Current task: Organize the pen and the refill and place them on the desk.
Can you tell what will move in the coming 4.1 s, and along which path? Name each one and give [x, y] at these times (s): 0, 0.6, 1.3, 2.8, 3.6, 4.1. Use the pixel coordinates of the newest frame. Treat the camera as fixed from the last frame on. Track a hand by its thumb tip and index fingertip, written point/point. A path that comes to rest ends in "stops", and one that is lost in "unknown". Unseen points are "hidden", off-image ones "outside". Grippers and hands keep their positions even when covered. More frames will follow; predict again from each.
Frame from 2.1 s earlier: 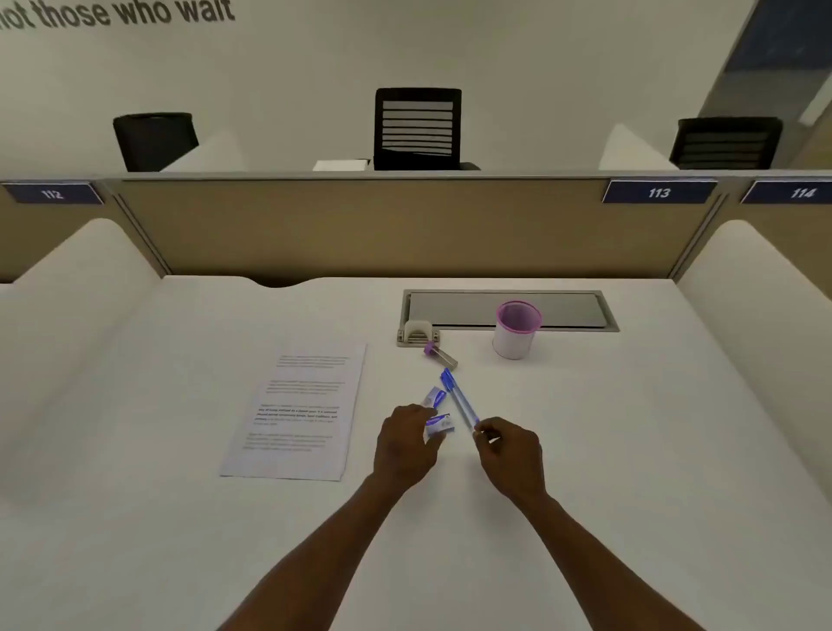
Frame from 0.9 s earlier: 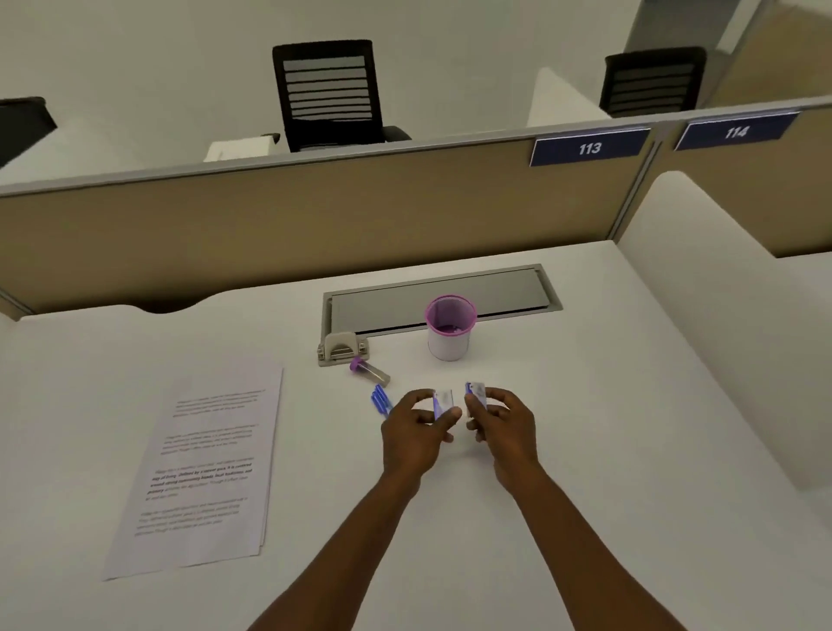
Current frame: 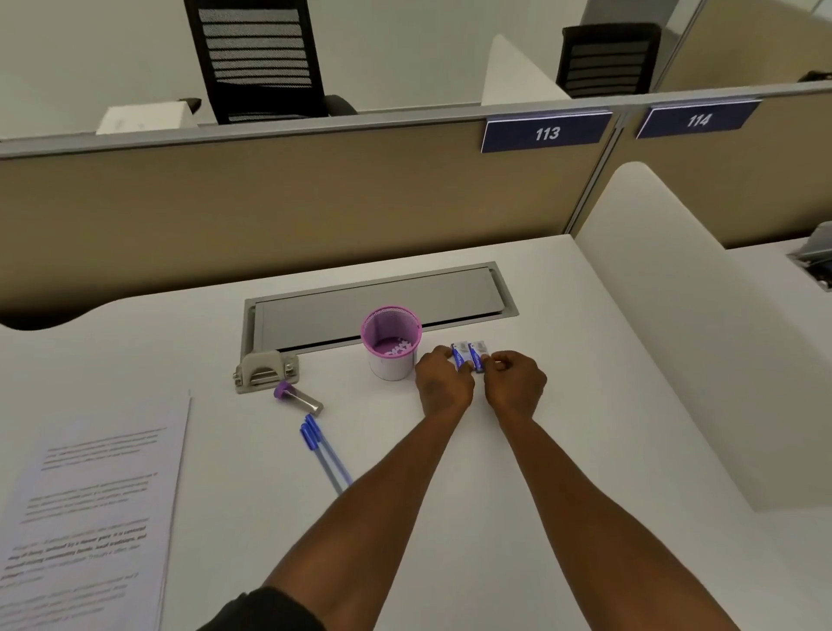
pair of blue pens: [326, 455] [326, 455] [315, 469] [504, 360] [497, 365] [496, 364]
left hand: [467, 361]/[449, 351] [478, 396]/[461, 383] [299, 483]/[307, 477] [463, 427]/[439, 381] stops
right hand: [487, 357]/[489, 361] [507, 374]/[503, 373] [320, 473]/[332, 468] [498, 363]/[503, 363] [504, 368]/[505, 367] [486, 377]/[506, 360]

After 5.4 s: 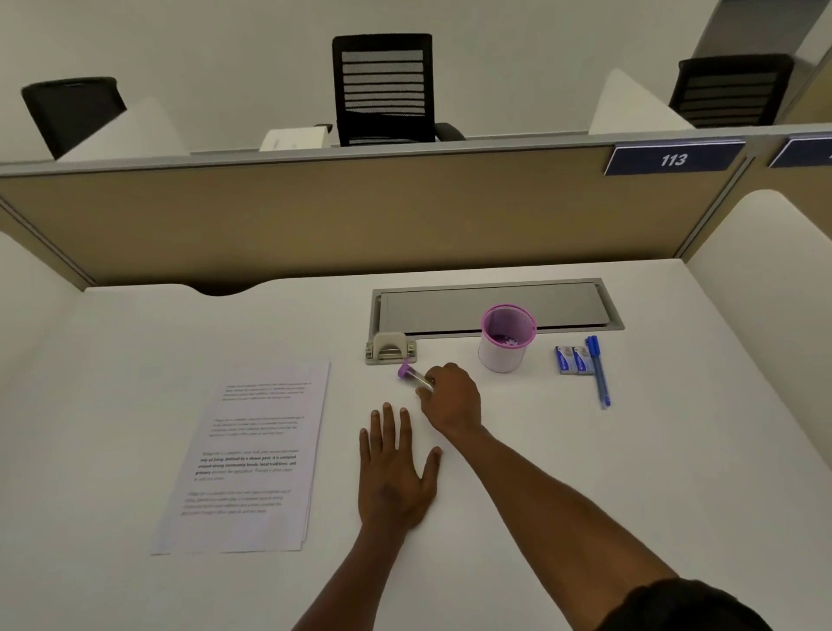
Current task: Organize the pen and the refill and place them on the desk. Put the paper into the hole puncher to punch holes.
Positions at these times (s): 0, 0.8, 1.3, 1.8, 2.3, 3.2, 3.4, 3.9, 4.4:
small refill tube with purple cap: [417, 379] [630, 356] [617, 351] stops
stack of printed paper sheets: [250, 453] [250, 453] [250, 453] [250, 453] [250, 453] [262, 445] stops
left hand: [435, 446]/[401, 406] [434, 450]/[401, 409] [433, 450]/[401, 409] [433, 450]/[400, 409] [434, 449]/[400, 410] [207, 506]/[180, 489] [201, 509]/[166, 491] [189, 489]/[155, 482] [173, 499]/[175, 473]
right hand: [417, 384]/[427, 376] [623, 366]/[632, 363] [613, 358]/[621, 360] [618, 374]/[647, 357] [519, 451]/[532, 422] [282, 524]/[307, 473] [260, 538]/[294, 477] [269, 538]/[292, 484] [268, 540]/[292, 481]

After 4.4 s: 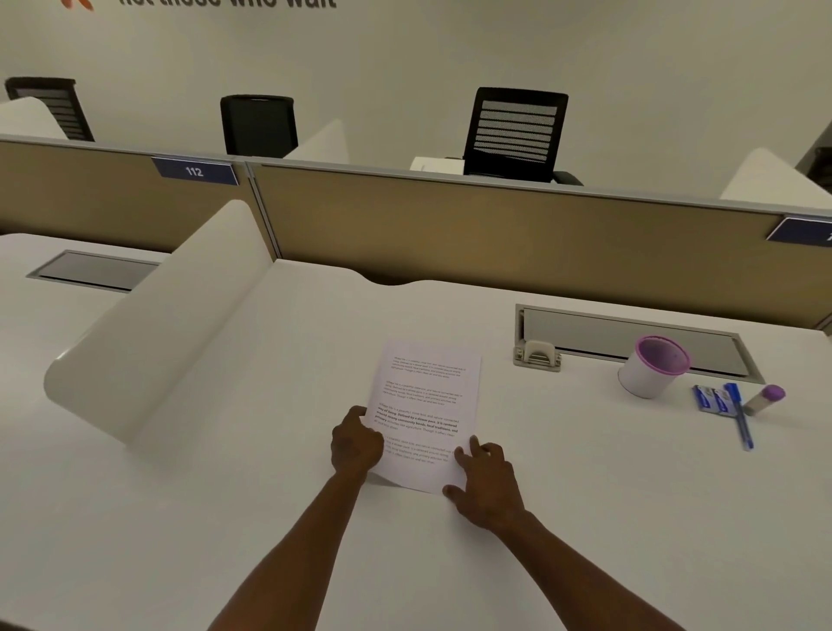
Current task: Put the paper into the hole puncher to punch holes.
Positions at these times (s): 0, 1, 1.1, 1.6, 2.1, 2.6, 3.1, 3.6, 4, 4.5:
stack of printed paper sheets: [422, 412] [449, 429] [460, 439] [500, 443] [500, 444] [509, 439] [537, 416] stops
left hand: [371, 433]/[367, 414] [387, 417]/[394, 402] [399, 413]/[401, 402] [433, 436]/[431, 418] [438, 425]/[414, 407] [432, 419]/[428, 395] [463, 394]/[456, 374] stops
right hand: [444, 485]/[458, 444] [505, 375]/[507, 373] [518, 390]/[520, 385] [571, 429]/[567, 424] [587, 443]/[574, 444] [600, 436]/[593, 425] [625, 419]/[619, 413] [625, 422]/[619, 415] [626, 418]/[617, 412] [620, 408]/[618, 398]

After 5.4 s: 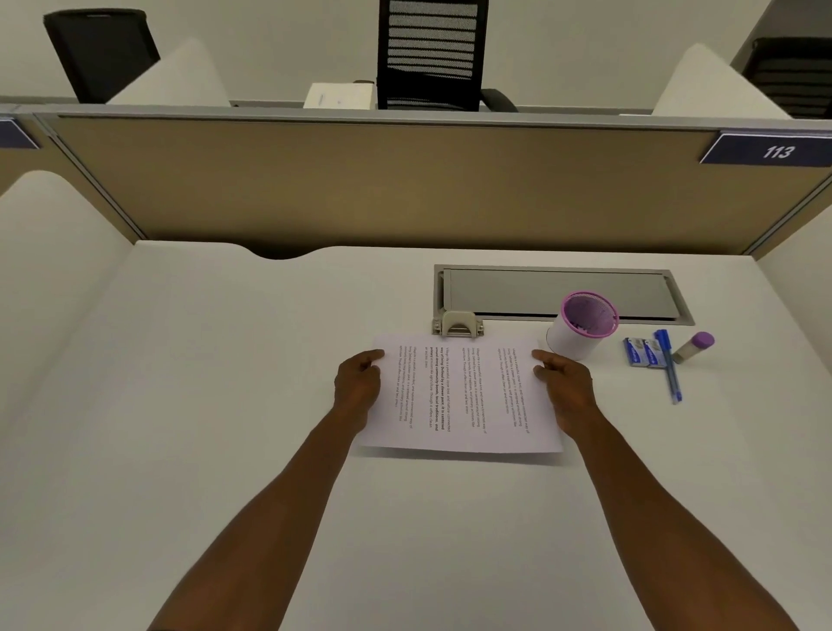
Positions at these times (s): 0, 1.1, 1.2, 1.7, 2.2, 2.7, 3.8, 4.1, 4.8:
left hand: [369, 370]/[383, 352] [366, 364]/[371, 342] [367, 364]/[371, 342] [368, 355]/[369, 339] [372, 356]/[371, 336] [406, 346]/[406, 335] [429, 358]/[429, 335] [429, 355]/[427, 332] [405, 345]/[386, 320]
right hand: [536, 370]/[531, 356] [532, 365]/[529, 349] [532, 361]/[529, 348] [534, 361]/[529, 346] [532, 359]/[529, 344] [529, 358]/[526, 341] [521, 357]/[523, 342] [521, 358]/[523, 340] [530, 347]/[533, 329]

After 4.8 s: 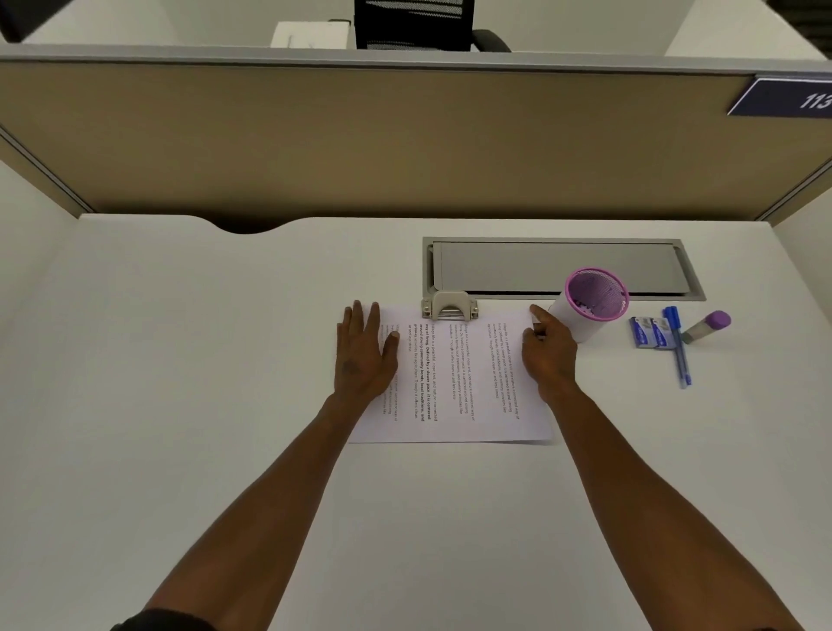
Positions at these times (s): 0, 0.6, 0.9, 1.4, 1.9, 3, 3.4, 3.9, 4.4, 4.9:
left hand: [392, 331]/[370, 302] [395, 329]/[392, 302] [396, 326]/[396, 304] [364, 345]/[351, 315] [369, 366]/[353, 330] [370, 365]/[354, 329] [370, 366]/[354, 329] [369, 366]/[353, 329] [383, 359]/[358, 322] [416, 325]/[408, 298]
right hand: [530, 330]/[533, 310] [532, 331]/[537, 317] [532, 328]/[538, 315] [504, 341]/[524, 316] [437, 328]/[443, 291] [430, 327]/[439, 295] [426, 334]/[438, 287] [498, 362]/[542, 345] [470, 338]/[491, 306] [470, 330]/[484, 308]

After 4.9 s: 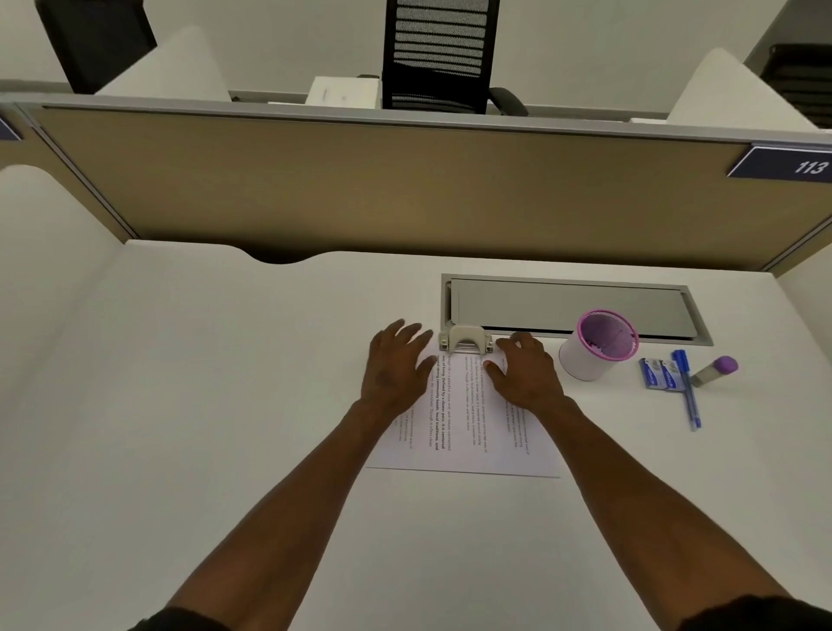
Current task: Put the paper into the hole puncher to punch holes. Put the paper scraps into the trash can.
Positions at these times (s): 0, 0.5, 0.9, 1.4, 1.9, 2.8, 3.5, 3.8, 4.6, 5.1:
stack of printed paper sheets: [463, 406] [466, 419] [465, 437] [456, 473] [439, 490] [376, 414] [394, 428] [396, 435] [392, 420] [379, 415]
left hand: [435, 356]/[428, 331] [456, 363]/[462, 336] [446, 377]/[444, 349] [438, 412]/[437, 385] [406, 428]/[409, 420] [314, 435]/[313, 411] [322, 445]/[331, 423] [326, 451]/[330, 430] [321, 447]/[324, 433] [316, 440]/[316, 424]
right hand: [486, 364]/[499, 343] [490, 376]/[500, 347] [488, 396]/[500, 371] [484, 428]/[493, 406] [469, 424]/[490, 378] [445, 432]/[443, 422] [448, 457]/[448, 430] [451, 461]/[450, 434] [463, 452]/[466, 430] [455, 444]/[451, 432]

